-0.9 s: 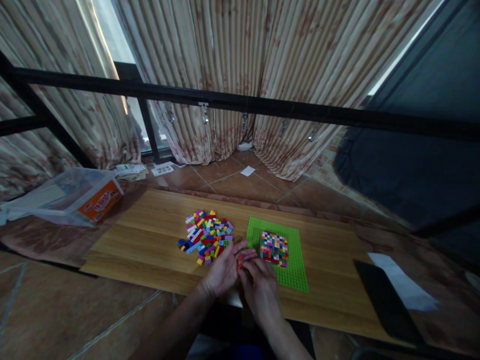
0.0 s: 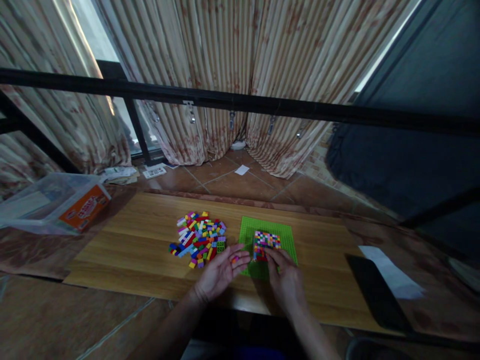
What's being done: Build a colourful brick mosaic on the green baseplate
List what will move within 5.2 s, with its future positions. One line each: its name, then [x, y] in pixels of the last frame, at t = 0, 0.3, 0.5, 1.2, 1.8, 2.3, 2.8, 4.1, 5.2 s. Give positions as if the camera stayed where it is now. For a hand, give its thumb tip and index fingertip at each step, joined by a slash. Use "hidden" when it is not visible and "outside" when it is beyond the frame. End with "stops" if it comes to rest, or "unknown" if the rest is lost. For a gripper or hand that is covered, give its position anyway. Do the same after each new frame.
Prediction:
small pink brick: [237, 258] [236, 259] [237, 258] [237, 259] [237, 260] [235, 260] hidden [242, 266] [263, 252]
small orange brick: [233, 261] [234, 262] [234, 262] [234, 262] [234, 263] [233, 265] hidden [241, 262] [244, 261]
left hand: [230, 249]/[242, 247] [230, 249]/[243, 247] [231, 250]/[243, 248] [232, 251]/[243, 248] [232, 250]/[243, 248] [228, 247]/[242, 247] [237, 259]/[242, 247] [242, 264]/[245, 267] [241, 261]/[243, 262]
right hand: [270, 257]/[262, 250] [265, 253]/[261, 251] [263, 250]/[260, 252] [267, 258]/[260, 250] [266, 260]/[259, 251] [245, 266]/[237, 257] [241, 263]/[235, 261] [246, 265]/[240, 265] [265, 252]/[264, 253]

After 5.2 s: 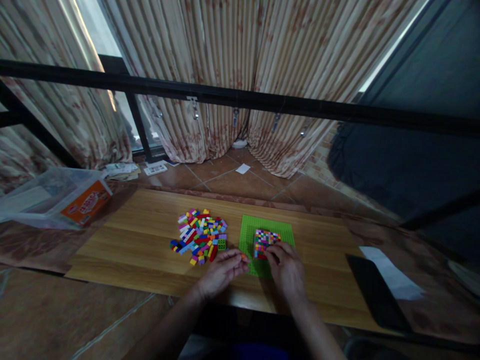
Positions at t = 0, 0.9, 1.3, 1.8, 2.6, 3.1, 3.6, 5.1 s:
lime green brick: [222, 244] [222, 244] [222, 244] [222, 244] [222, 244] [222, 244] [222, 244] [287, 279]
small orange brick: [245, 259] [245, 260] [248, 262] [264, 255] [267, 250] [265, 249] hidden hidden
left hand: [242, 258]/[244, 260] [243, 259]/[245, 260] [248, 264]/[251, 261] [246, 264]/[251, 266] [246, 264]/[251, 265] [248, 267]/[253, 268] [211, 267]/[213, 264] [213, 269]/[215, 266]
right hand: [266, 250]/[265, 251] [271, 262]/[264, 248] [254, 270]/[247, 258] [268, 259]/[263, 254] [270, 253]/[267, 250] [269, 261]/[265, 250] [243, 277]/[236, 266] [286, 282]/[283, 271]

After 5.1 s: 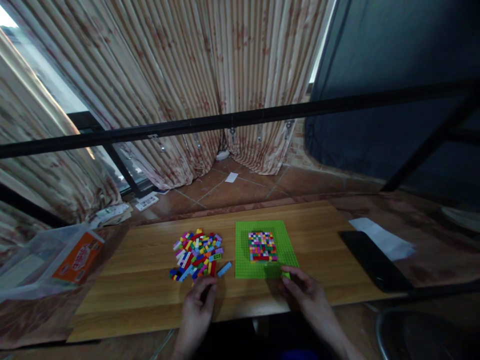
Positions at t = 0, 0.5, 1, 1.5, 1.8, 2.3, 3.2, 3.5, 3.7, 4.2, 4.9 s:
lime green brick: [286, 275] [291, 279] [229, 269] hidden hidden hidden hidden hidden hidden hidden [214, 261]
small yellow brick: hidden hidden hidden hidden hidden [193, 245] [190, 273] [190, 274] [193, 276] [195, 278] [205, 281]
small white brick: hidden hidden hidden hidden hidden [194, 247] [192, 276] [191, 276] [195, 279] [196, 281] [210, 282]
left hand: [215, 288]/[217, 284] [197, 283]/[199, 278] [185, 286]/[186, 278] [184, 286]/[186, 273] [183, 285]/[188, 274] [179, 283]/[181, 272] [189, 275]/[192, 275] [193, 277]/[195, 276] [194, 278]/[196, 279] [194, 280]/[196, 280] [204, 286]/[208, 284]
right hand: [284, 279]/[281, 269] [289, 284]/[286, 274] [231, 273]/[224, 266] [215, 257]/[211, 252] [204, 239]/[204, 238] [193, 243]/[193, 245] [193, 273]/[193, 268] [192, 277]/[189, 273] [197, 279]/[193, 278] [197, 277]/[195, 274] [208, 282]/[205, 283]

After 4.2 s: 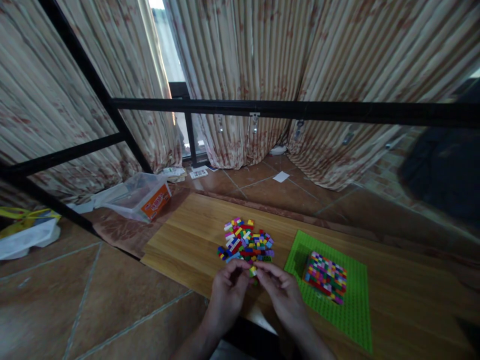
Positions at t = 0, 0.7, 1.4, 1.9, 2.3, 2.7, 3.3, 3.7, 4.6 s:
small yellow brick: [253, 270] [255, 275] [276, 278] [276, 292] hidden hidden hidden hidden [288, 279]
small white brick: [253, 274] [267, 283] [281, 292] [280, 297] hidden hidden hidden hidden hidden
white brick: hidden hidden hidden [250, 234] [252, 234] [264, 268] [259, 270] hidden hidden
left hand: [253, 272]/[253, 272] [255, 280]/[258, 280] [243, 243]/[248, 242] [246, 238]/[248, 236] [253, 239]/[253, 236] [270, 273]/[266, 276] [264, 273]/[261, 281] [239, 266]/[240, 267] [249, 251]/[252, 241]
right hand: [256, 271]/[251, 265] [260, 278]/[253, 276] [280, 280]/[277, 279] [277, 282]/[272, 280] [278, 272]/[273, 273] [269, 267]/[263, 269] [264, 268]/[259, 275] [265, 249]/[262, 255] [283, 258]/[279, 260]

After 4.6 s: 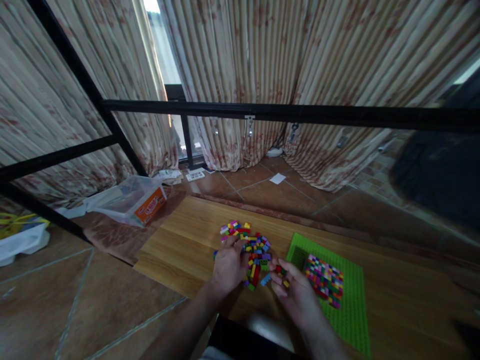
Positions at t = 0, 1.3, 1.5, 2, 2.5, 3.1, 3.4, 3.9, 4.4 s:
small purple brick: hidden hidden hidden hidden hidden hidden hidden [281, 267] [285, 285]
left hand: [245, 255]/[249, 245] [242, 241]/[244, 241] [243, 245]/[249, 243] [251, 251]/[256, 252] [261, 266]/[266, 267] [265, 242]/[267, 240] [264, 241]/[265, 242] [284, 268]/[281, 263] [286, 288]/[284, 285]
right hand: [280, 262]/[276, 264] [282, 276]/[279, 281] [282, 277]/[278, 283] [278, 282]/[275, 289] [281, 283]/[271, 287] [278, 289]/[268, 293] [284, 295]/[273, 299] [293, 278]/[284, 278] [291, 287]/[286, 291]

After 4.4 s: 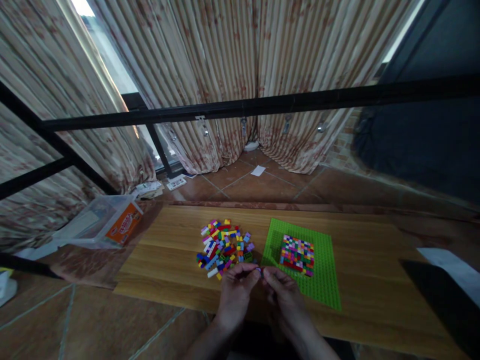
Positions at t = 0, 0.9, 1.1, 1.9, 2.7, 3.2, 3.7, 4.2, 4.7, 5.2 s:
green and yellow brick stack: hidden hidden hidden [253, 292] [246, 285] [249, 292] [244, 277] [241, 257] hidden hidden
small light blue brick: hidden hidden hidden [255, 290] hidden hidden hidden [241, 263] stops
left hand: [261, 272]/[261, 270] [237, 250]/[242, 247] [239, 249]/[243, 250] [251, 286]/[252, 292] [250, 298]/[249, 272] [258, 302]/[261, 292] [252, 287]/[255, 276] [231, 251]/[237, 251] [240, 253]/[243, 271] [240, 251]/[240, 268]
right hand: [265, 270]/[263, 275] [279, 285]/[272, 285] [279, 282]/[271, 286] [265, 282]/[261, 291] [251, 284]/[244, 284] [253, 286]/[248, 296] [249, 275]/[250, 288] [245, 257]/[244, 267] [238, 267]/[232, 270] [243, 267]/[236, 262]

